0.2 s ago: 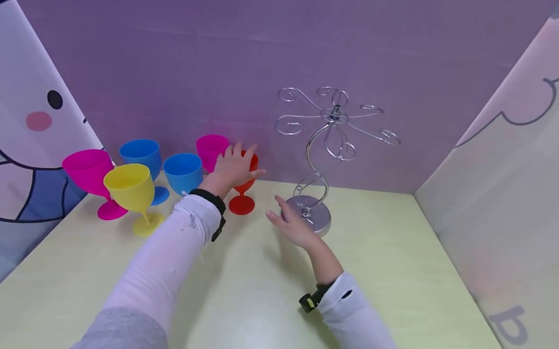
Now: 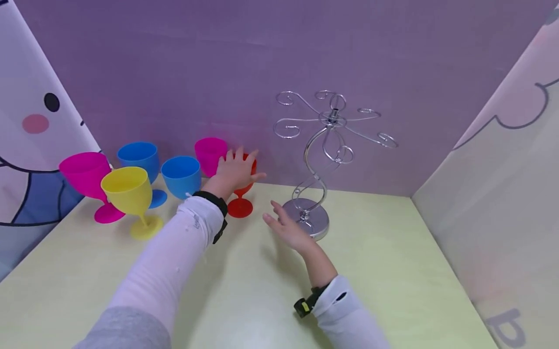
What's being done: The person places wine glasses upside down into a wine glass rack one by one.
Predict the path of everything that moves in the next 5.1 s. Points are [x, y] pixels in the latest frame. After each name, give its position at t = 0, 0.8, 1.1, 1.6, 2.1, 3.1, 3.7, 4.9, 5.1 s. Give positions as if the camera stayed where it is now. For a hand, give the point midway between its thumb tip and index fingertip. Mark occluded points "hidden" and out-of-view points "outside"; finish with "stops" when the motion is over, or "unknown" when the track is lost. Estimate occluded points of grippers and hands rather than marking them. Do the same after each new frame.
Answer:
red plastic wine glass: [244, 185] [243, 181] [241, 178] [239, 186] [247, 199] [265, 207] [271, 209] [276, 207] [276, 200]
left hand: [258, 165] [249, 167] [242, 165] [226, 170] [226, 186] [241, 193] [245, 194] [249, 197] [249, 192]

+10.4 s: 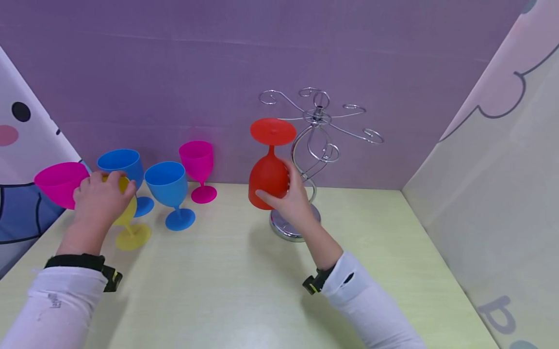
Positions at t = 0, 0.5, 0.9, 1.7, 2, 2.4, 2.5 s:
right hand: [267, 175] [267, 176] [268, 177] [271, 176] [271, 187] [295, 185] [306, 169]

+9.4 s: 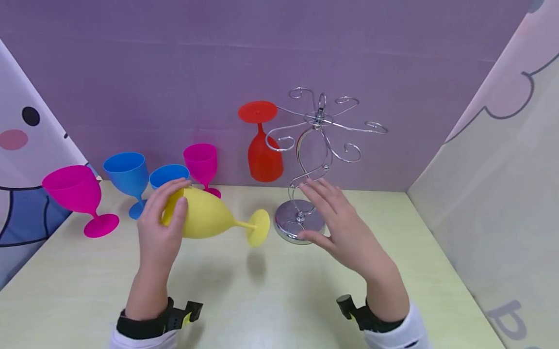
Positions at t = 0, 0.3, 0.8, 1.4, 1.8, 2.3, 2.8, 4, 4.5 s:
yellow plastic wine glass: [210, 215] [213, 216] [228, 219] [241, 223] [248, 225] [266, 237] [266, 238] [276, 234] [281, 238]
left hand: [190, 189] [193, 192] [201, 191] [212, 192] [218, 193] [242, 202] [251, 207] [270, 216] [272, 219]
right hand: [296, 211] [298, 219] [297, 222] [302, 224] [300, 224] [295, 224] [296, 221] [281, 228] [280, 235]

